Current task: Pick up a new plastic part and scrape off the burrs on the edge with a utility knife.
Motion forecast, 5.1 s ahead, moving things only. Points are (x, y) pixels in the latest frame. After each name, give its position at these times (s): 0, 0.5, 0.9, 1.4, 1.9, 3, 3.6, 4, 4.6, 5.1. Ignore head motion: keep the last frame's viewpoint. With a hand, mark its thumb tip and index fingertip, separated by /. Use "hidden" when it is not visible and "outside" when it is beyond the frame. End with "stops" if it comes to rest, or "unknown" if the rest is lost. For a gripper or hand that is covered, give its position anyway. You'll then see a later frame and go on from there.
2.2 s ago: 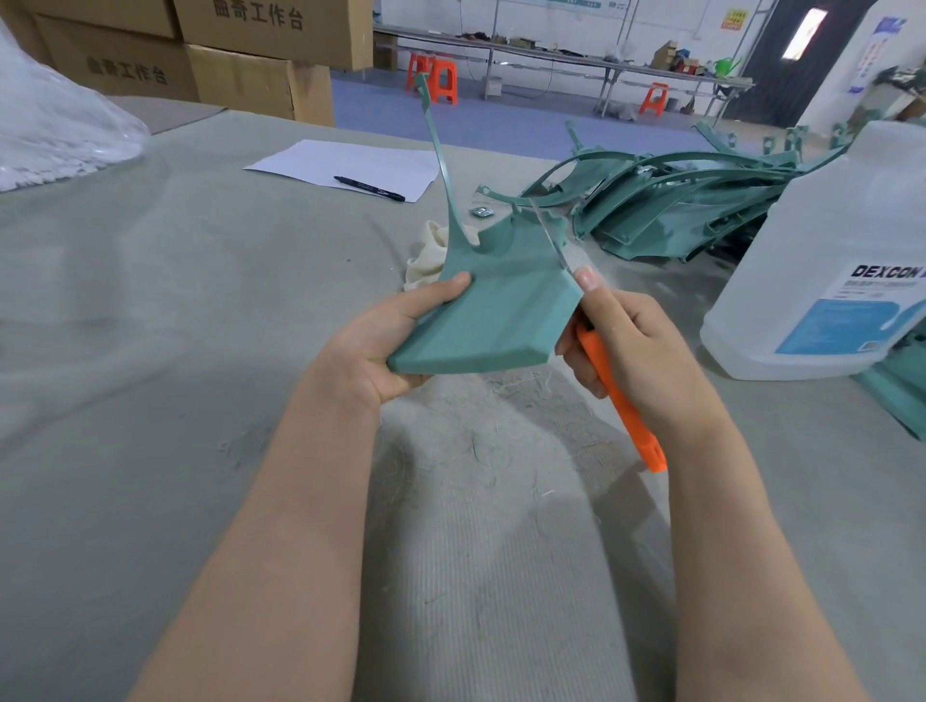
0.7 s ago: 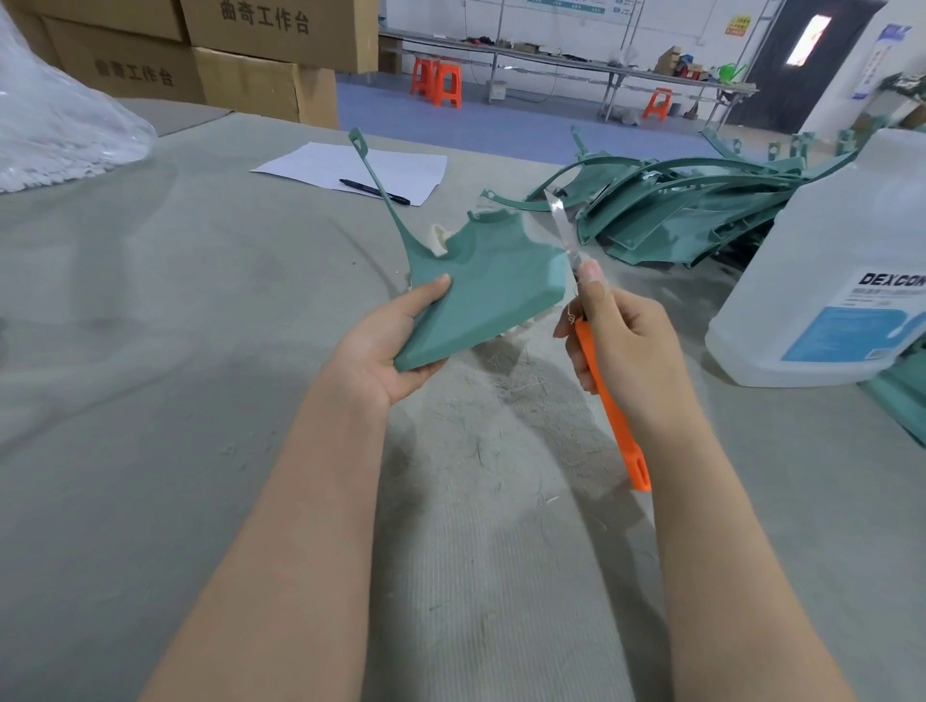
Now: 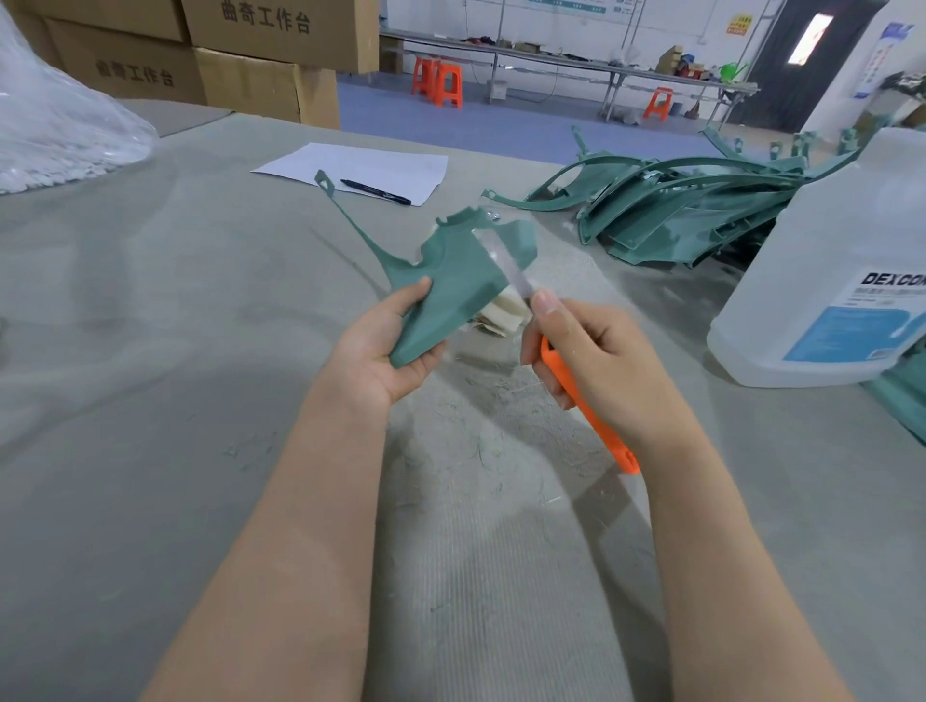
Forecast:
green plastic part with curved arm: (456, 275) (470, 271) (469, 254) (478, 271) (486, 277) (474, 236) (466, 238) (463, 240) (479, 267) (485, 275)
orange utility knife: (553, 355) (577, 318) (572, 331) (656, 332) (649, 321) (631, 324) (637, 344) (577, 361) (611, 313) (608, 311)
left hand: (435, 280)/(440, 294) (449, 286)/(455, 297) (457, 268)/(464, 273) (448, 273)/(456, 262) (448, 277)/(453, 269) (461, 263)/(467, 265) (448, 272)/(453, 271) (444, 276)/(449, 277) (450, 290)/(450, 291) (461, 295)/(463, 294)
right hand: (540, 286)/(530, 359) (585, 252)/(570, 321) (570, 255)/(563, 328) (617, 261)/(617, 282) (604, 288)/(599, 300) (583, 299)/(596, 310) (604, 291)/(605, 296) (555, 324)/(556, 312) (618, 262)/(598, 296) (613, 265)/(595, 305)

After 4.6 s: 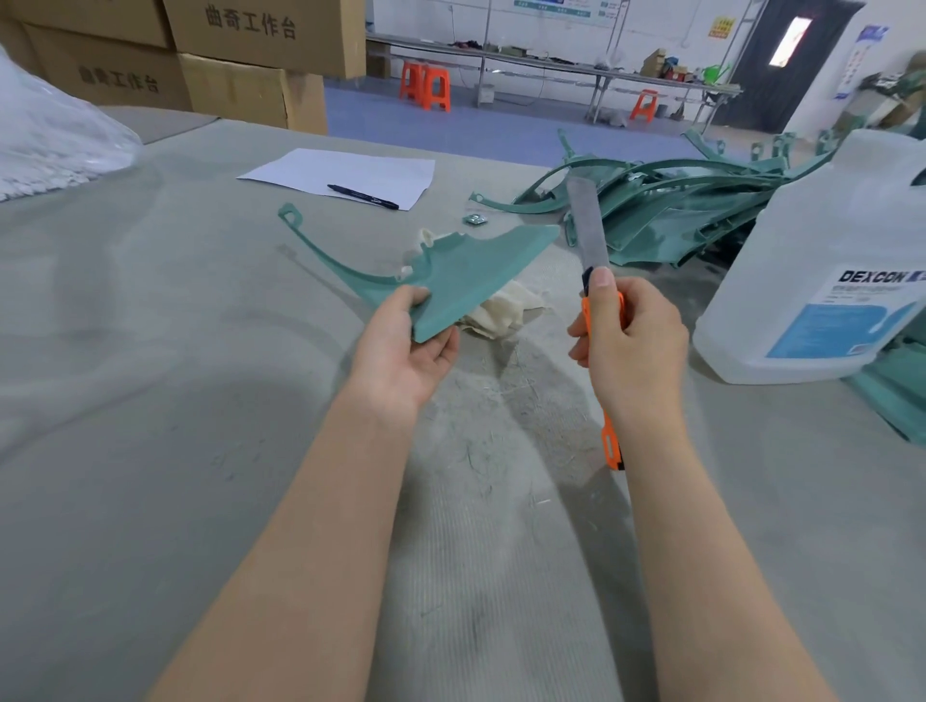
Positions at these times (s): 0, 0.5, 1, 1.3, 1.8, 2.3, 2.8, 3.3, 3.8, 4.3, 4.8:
orange utility knife: (596, 316) (593, 314) (545, 325) (524, 330) (586, 309) (549, 317) (491, 349) (564, 311) (530, 328) stops
left hand: (437, 295)/(437, 296) (448, 300)/(450, 299) (449, 303)/(456, 302) (447, 300)/(455, 298) (449, 300)/(454, 299) (441, 299)/(454, 293) (444, 293)/(456, 277) (443, 291)/(453, 288) (450, 294)/(458, 287) (449, 282)/(455, 288) (460, 290)/(468, 281)
right hand: (601, 265)/(583, 299) (597, 268)/(580, 308) (522, 291)/(521, 325) (487, 305)/(489, 331) (576, 267)/(565, 308) (521, 288)/(523, 326) (451, 329)/(458, 345) (538, 278)/(534, 311) (498, 302)/(500, 329) (497, 296)/(498, 323) (490, 300)/(489, 325)

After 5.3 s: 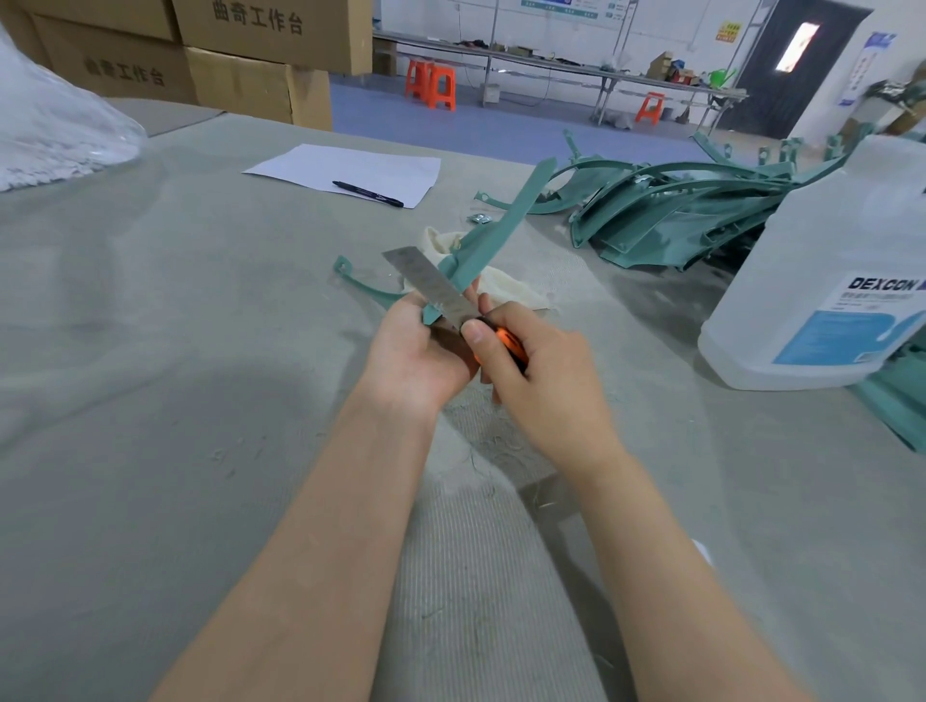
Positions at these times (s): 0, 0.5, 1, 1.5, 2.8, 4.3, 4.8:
green plastic part with curved arm: (469, 261) (453, 282) (478, 248) (469, 256) (480, 244) (444, 233) (444, 239)
orange utility knife: (506, 343) (530, 326) (524, 333) (504, 344) (519, 334) (536, 319) (579, 324)
left hand: (457, 283)/(475, 264) (458, 286)/(469, 275) (458, 283)/(471, 274) (459, 283)/(473, 261) (457, 279)/(484, 269) (457, 246)/(459, 247) (462, 248)/(468, 246)
right hand: (467, 321)/(469, 335) (491, 296)/(489, 320) (486, 304)/(485, 327) (461, 319)/(461, 332) (480, 304)/(476, 325) (515, 280)/(503, 311) (545, 265)/(515, 290)

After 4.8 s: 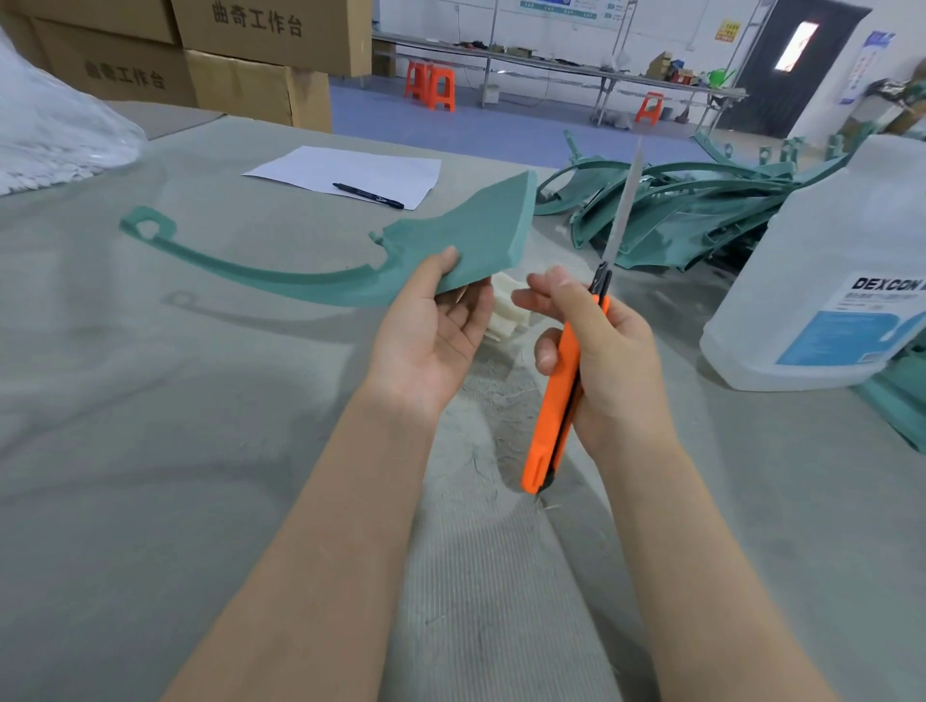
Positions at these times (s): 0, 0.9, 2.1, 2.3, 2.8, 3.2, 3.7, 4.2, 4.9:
green plastic part with curved arm: (446, 240) (450, 245) (443, 244) (461, 227) (466, 242) (493, 261) (479, 244) (513, 232) (507, 313)
orange utility knife: (582, 326) (577, 335) (624, 341) (651, 347) (642, 355) (621, 361) (578, 377) (600, 364) (553, 388)
left hand: (464, 249)/(469, 248) (475, 260)/(474, 251) (468, 264)/(463, 245) (488, 248)/(495, 243) (481, 266)/(479, 246) (499, 285)/(500, 272) (394, 201)/(511, 224) (495, 274)/(505, 247) (493, 324)/(519, 306)
right hand: (547, 267)/(518, 292) (531, 296)/(531, 308) (589, 315)/(598, 301) (633, 267)/(606, 260) (626, 303)/(633, 307) (588, 300)/(591, 299) (537, 310)/(528, 326) (588, 277)/(569, 313) (525, 290)/(526, 368)

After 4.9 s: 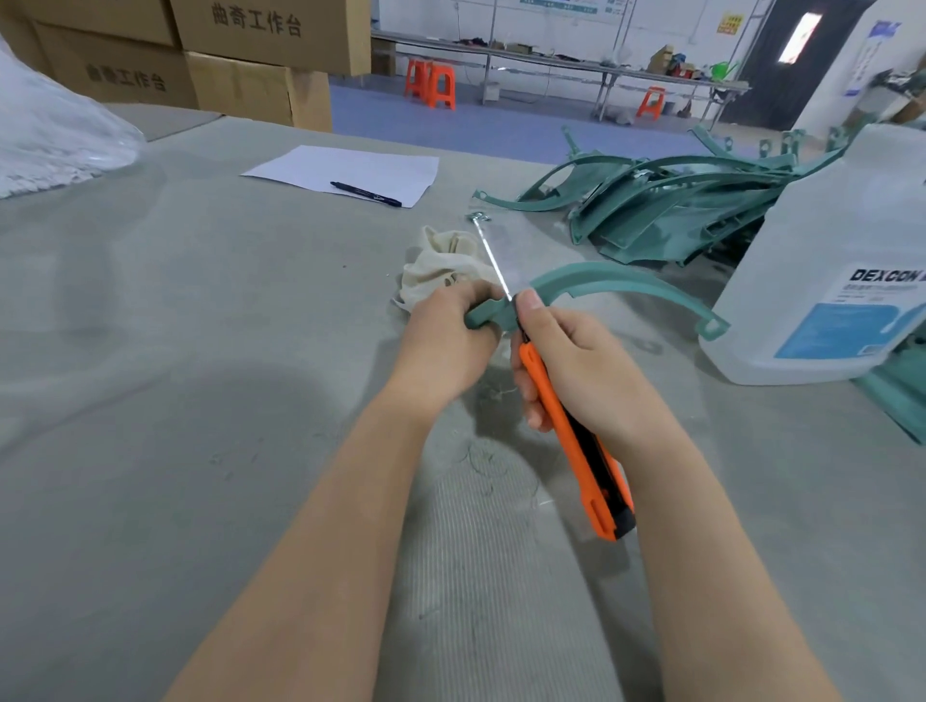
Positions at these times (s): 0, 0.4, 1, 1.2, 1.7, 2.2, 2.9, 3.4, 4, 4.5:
green plastic part with curved arm: (502, 310) (532, 298) (508, 300) (530, 285) (516, 290) (518, 299) (514, 300) (514, 305) (491, 289) (500, 271)
orange utility knife: (547, 384) (534, 392) (553, 385) (539, 392) (526, 399) (560, 374) (560, 350) (590, 340) (544, 388) (522, 401)
left hand: (489, 320)/(515, 302) (476, 328)/(507, 312) (473, 317)/(512, 296) (474, 315)/(507, 285) (472, 317)/(505, 300) (468, 322)/(506, 294) (472, 330)/(500, 300) (472, 331)/(505, 296) (458, 313)/(494, 264) (469, 300)/(500, 276)
right hand: (518, 285)/(520, 364) (497, 294)/(498, 372) (526, 287)/(518, 364) (506, 293)/(504, 371) (488, 302)/(492, 379) (549, 270)/(522, 342) (511, 317)/(523, 342) (545, 308)/(546, 314) (518, 292)/(502, 355) (488, 305)/(487, 376)

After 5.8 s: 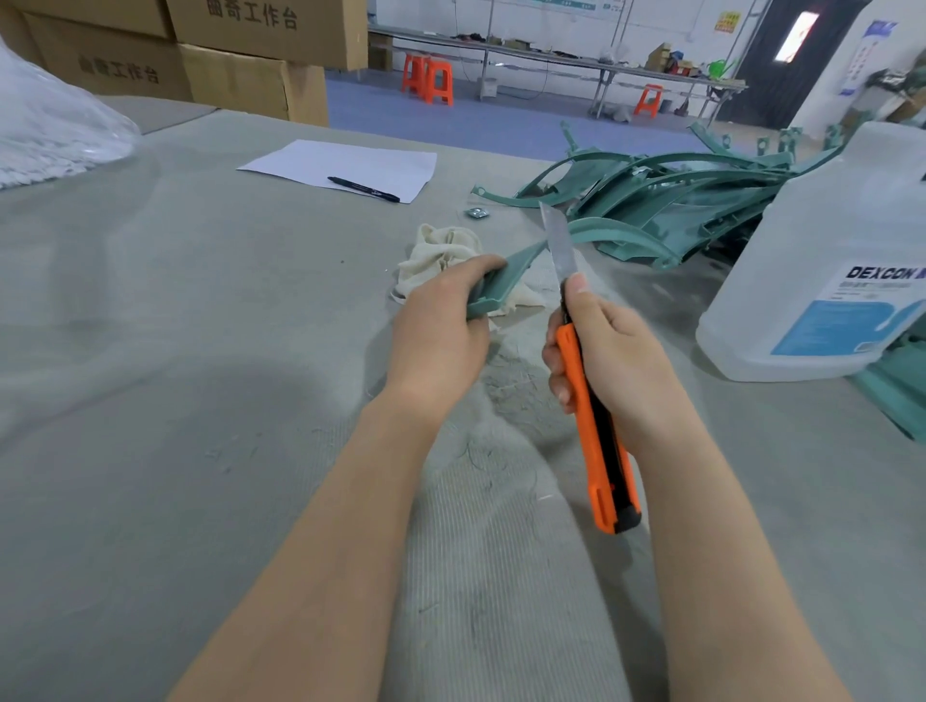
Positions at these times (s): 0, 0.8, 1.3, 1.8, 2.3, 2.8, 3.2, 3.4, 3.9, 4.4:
green plastic part with curved arm: (506, 278) (512, 292) (507, 306) (513, 296) (510, 296) (508, 302) (504, 303) (499, 306) (504, 297) (490, 298)
orange utility knife: (583, 369) (611, 371) (576, 395) (602, 378) (599, 383) (577, 391) (581, 396) (571, 402) (576, 392) (575, 411)
left hand: (462, 314)/(505, 260) (461, 319)/(510, 270) (467, 318)/(512, 282) (467, 321)/(507, 275) (466, 322)/(504, 274) (462, 324)/(510, 284) (460, 325)/(505, 280) (457, 323)/(497, 285) (452, 322)/(496, 279) (448, 317)/(474, 264)
right hand: (569, 270)/(552, 339) (597, 273)/(580, 338) (536, 303)/(541, 371) (582, 286)/(570, 347) (574, 292)/(569, 352) (541, 297)/(542, 363) (542, 303)/(547, 369) (524, 312)/(532, 380) (540, 295)/(542, 365) (522, 320)/(534, 389)

